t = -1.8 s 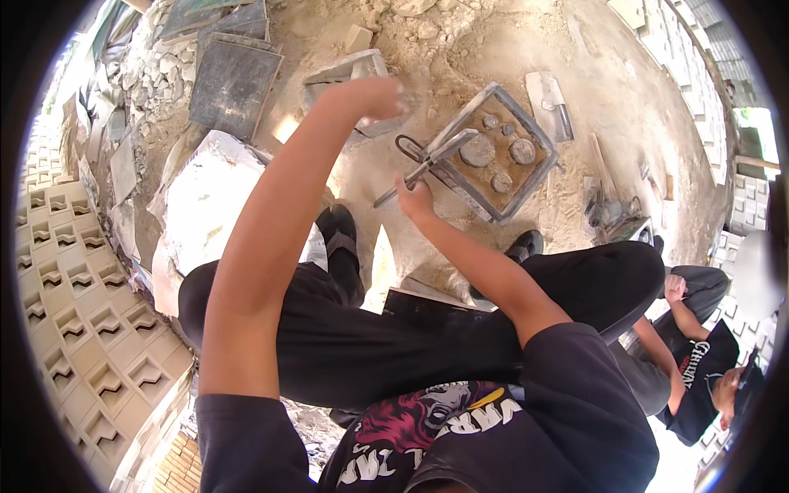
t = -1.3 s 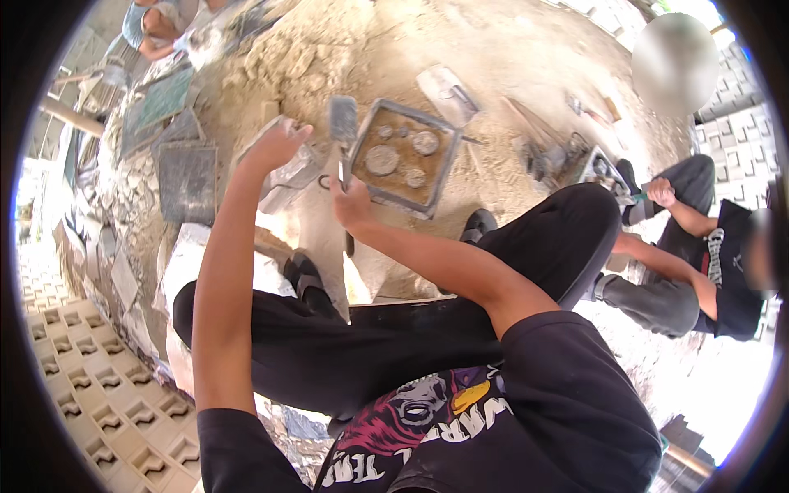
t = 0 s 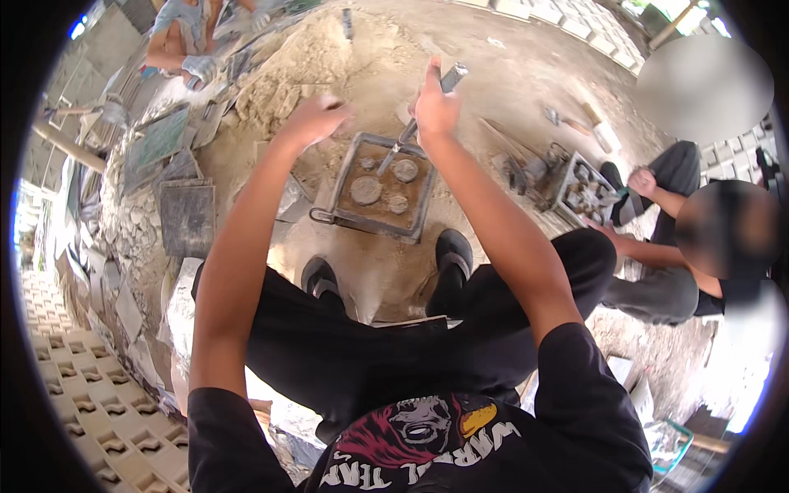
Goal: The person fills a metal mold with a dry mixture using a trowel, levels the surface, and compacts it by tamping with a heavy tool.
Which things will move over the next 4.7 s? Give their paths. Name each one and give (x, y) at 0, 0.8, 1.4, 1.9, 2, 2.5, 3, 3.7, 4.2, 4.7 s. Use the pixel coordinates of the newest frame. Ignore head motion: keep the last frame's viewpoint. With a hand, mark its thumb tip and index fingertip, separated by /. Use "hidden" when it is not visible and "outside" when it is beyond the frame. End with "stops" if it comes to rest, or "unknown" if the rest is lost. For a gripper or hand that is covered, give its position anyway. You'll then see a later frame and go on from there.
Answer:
metal tamper with flat head: (415, 123) (347, 125) (362, 135) (362, 142) (371, 152) (362, 160) (353, 171) (354, 184) (360, 186) (361, 194)
left hand: (356, 105)/(347, 117) (312, 99)/(308, 102) (317, 107)/(307, 110) (326, 95)/(317, 99) (335, 98)/(326, 101) (328, 96)/(317, 102) (305, 90)/(292, 107) (320, 85)/(307, 104) (316, 86)/(298, 111) (332, 91)/(315, 115)
right hand: (431, 59)/(427, 91) (331, 92)/(340, 117) (358, 106)/(361, 129) (360, 111)/(368, 133) (362, 119)/(367, 141) (350, 134)/(352, 157) (339, 149)/(345, 174) (348, 170)/(365, 192) (355, 158)/(365, 185) (354, 184)/(378, 203)

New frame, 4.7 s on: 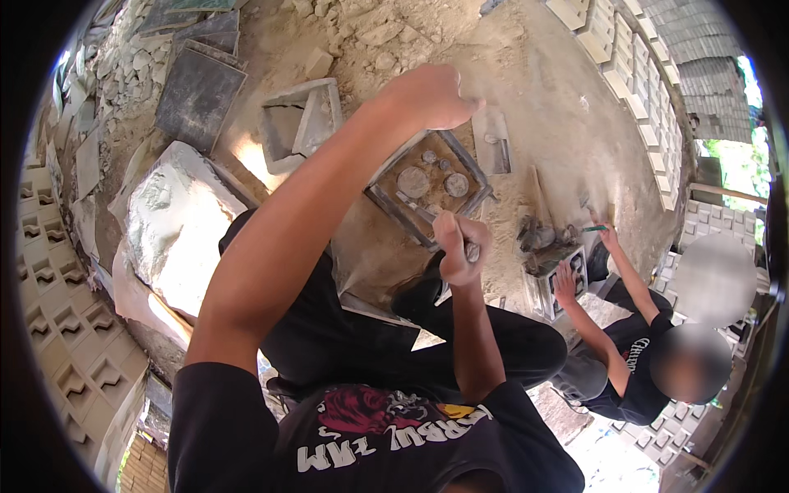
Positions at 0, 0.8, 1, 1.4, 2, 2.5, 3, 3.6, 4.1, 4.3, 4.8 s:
metal tamper with flat head: (441, 228) (445, 233) (454, 234) (458, 226) (471, 239) (475, 253) (481, 247) (481, 247) (484, 246) (475, 238) (464, 216)
left hand: (481, 106)/(440, 106) (479, 127)/(445, 104) (472, 136)/(440, 106) (479, 161)/(450, 127) (456, 189)/(440, 150) (472, 183)/(455, 146) (475, 179)/(458, 143) (483, 183)/(464, 151) (477, 178)/(459, 140) (476, 177)/(458, 140) (475, 178)/(454, 152)
right hand: (443, 217)/(451, 244) (452, 225)/(453, 252) (467, 213)/(462, 241) (468, 198)/(464, 228) (489, 217)/(483, 246) (501, 233)/(494, 262) (509, 227)/(503, 257) (518, 225)/(507, 255) (517, 230)/(508, 258) (510, 220)/(504, 251) (482, 187)/(480, 215)

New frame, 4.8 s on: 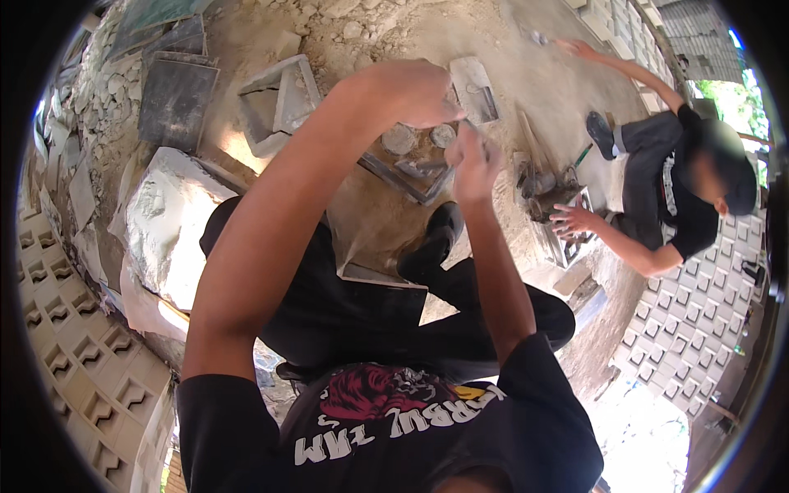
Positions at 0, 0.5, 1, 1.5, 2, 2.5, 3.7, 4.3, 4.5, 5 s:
metal tamper with flat head: (451, 160) (435, 153) (412, 138) (411, 126) (412, 125) (417, 117) (446, 84) (479, 100) (487, 112) (493, 125)
left hand: (454, 116)/(429, 96) (448, 114)/(423, 91) (377, 41)/(373, 42) (329, 10)/outside (367, 10)/(337, 7) (383, 33)/(359, 36) (418, 68)/(392, 48) (397, 71)/(378, 56) (396, 75)/(378, 57) (413, 78)/(394, 59)
right hand: (466, 127)/(467, 157) (445, 116)/(440, 143) (415, 105)/(408, 125) (398, 93)/(400, 120) (423, 88)/(412, 118) (433, 80)/(427, 106) (451, 55)/(449, 69) (475, 71)/(477, 90) (487, 86)/(486, 105) (490, 101)/(490, 115)

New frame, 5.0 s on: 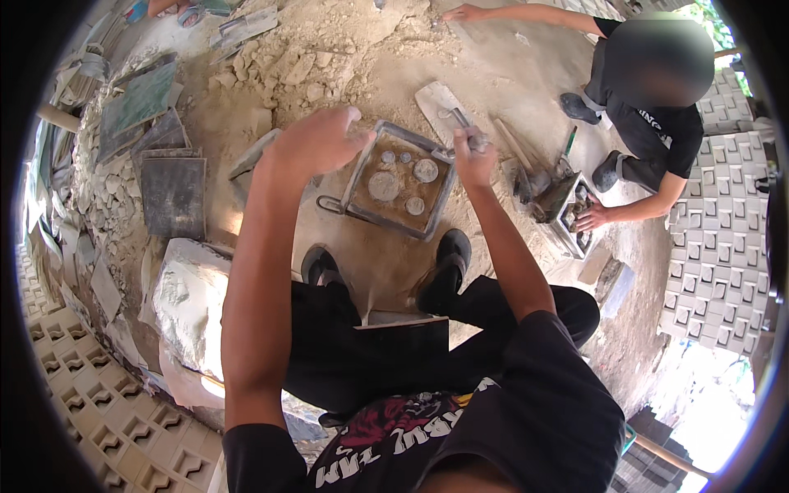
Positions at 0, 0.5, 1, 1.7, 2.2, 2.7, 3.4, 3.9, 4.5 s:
metal tamper with flat head: (462, 144) (456, 136) (467, 143) (460, 179) (459, 209) (455, 219) (439, 178) (419, 160) (399, 151)
left hand: (366, 133)/(346, 118) (373, 134)/(352, 119) (377, 133)/(357, 116) (399, 141)/(378, 121) (409, 151)/(387, 126) (400, 144)/(378, 122) (381, 145)/(375, 136) (360, 143)/(373, 132) (367, 139)/(372, 133)
right hand: (452, 123)/(456, 135) (453, 124)/(455, 123) (465, 125)/(464, 136) (463, 159)/(456, 180) (470, 182)/(466, 211) (468, 197)/(457, 220) (434, 162)/(440, 182) (405, 143)/(411, 157) (379, 137)/(381, 146)

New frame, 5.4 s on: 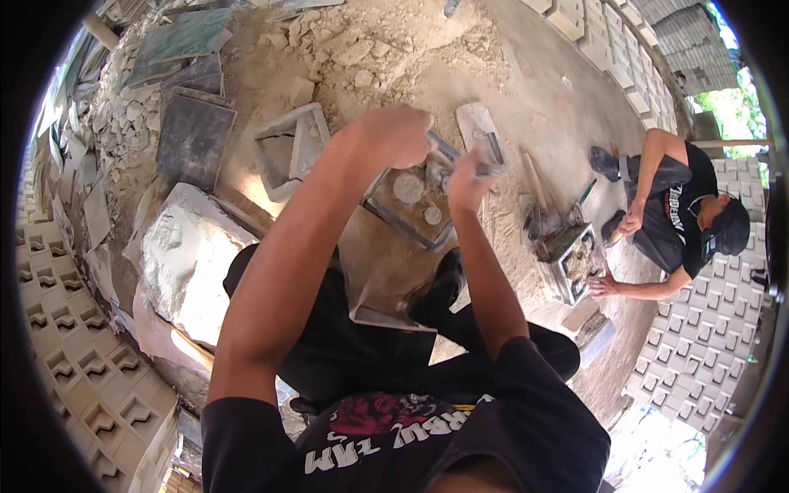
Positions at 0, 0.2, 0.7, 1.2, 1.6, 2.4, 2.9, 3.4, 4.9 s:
metal tamper with flat head: (459, 174) (455, 158) (448, 126) (472, 144) (471, 145) (461, 162) (464, 201) (469, 198) (433, 225)
left hand: (427, 142)/(416, 130) (432, 140)/(420, 127) (417, 137)/(407, 120) (431, 137)/(420, 118) (442, 140)/(430, 126) (445, 139)/(428, 126) (437, 141)/(419, 127) (433, 139)/(421, 120) (423, 148)/(424, 145)
right hand: (470, 141)/(458, 157) (460, 128)/(451, 144) (439, 104)/(441, 115) (463, 121)/(465, 136) (479, 126)/(470, 137) (457, 139)/(455, 156) (466, 182)/(469, 202) (477, 164)/(474, 183) (424, 225)/(436, 230)

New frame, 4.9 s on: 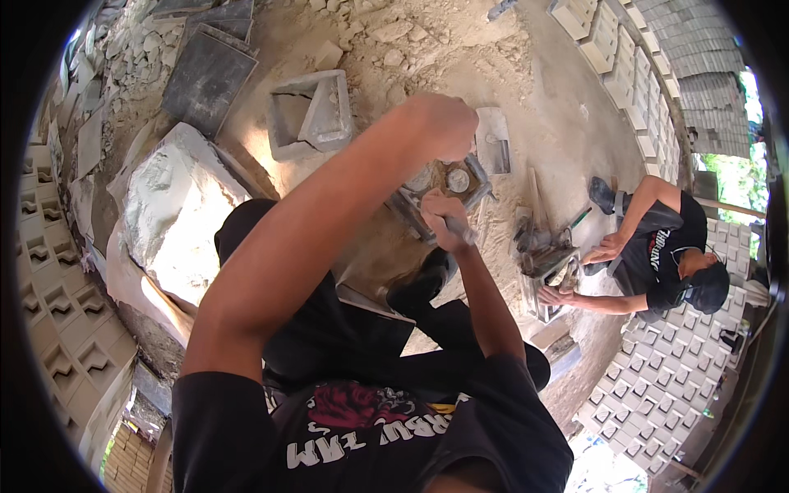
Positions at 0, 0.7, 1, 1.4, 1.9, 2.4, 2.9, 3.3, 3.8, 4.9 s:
metal tamper with flat head: (443, 217) (455, 218) (507, 201) (516, 184) (489, 209) stops
flat rectangular trowel: (492, 141) (492, 141) (492, 141) (492, 141) (492, 141) (492, 141) (485, 129) (461, 75) (458, 89) (511, 126)
left hand: (449, 140)/(449, 137) (449, 135)/(436, 114) (450, 146)/(444, 124) (459, 160)/(460, 137) (420, 138)/(410, 121) (409, 124)/(388, 136) (405, 130)/(395, 148) stops
right hand: (429, 216)/(440, 223) (438, 212)/(442, 223) (526, 180)/(513, 203) (503, 165)/(502, 190) (486, 186)/(489, 195) (503, 170)/(512, 174) (480, 135)/(493, 134) (450, 75)/(464, 76) (452, 76)/(458, 90) (498, 108)/(505, 120)

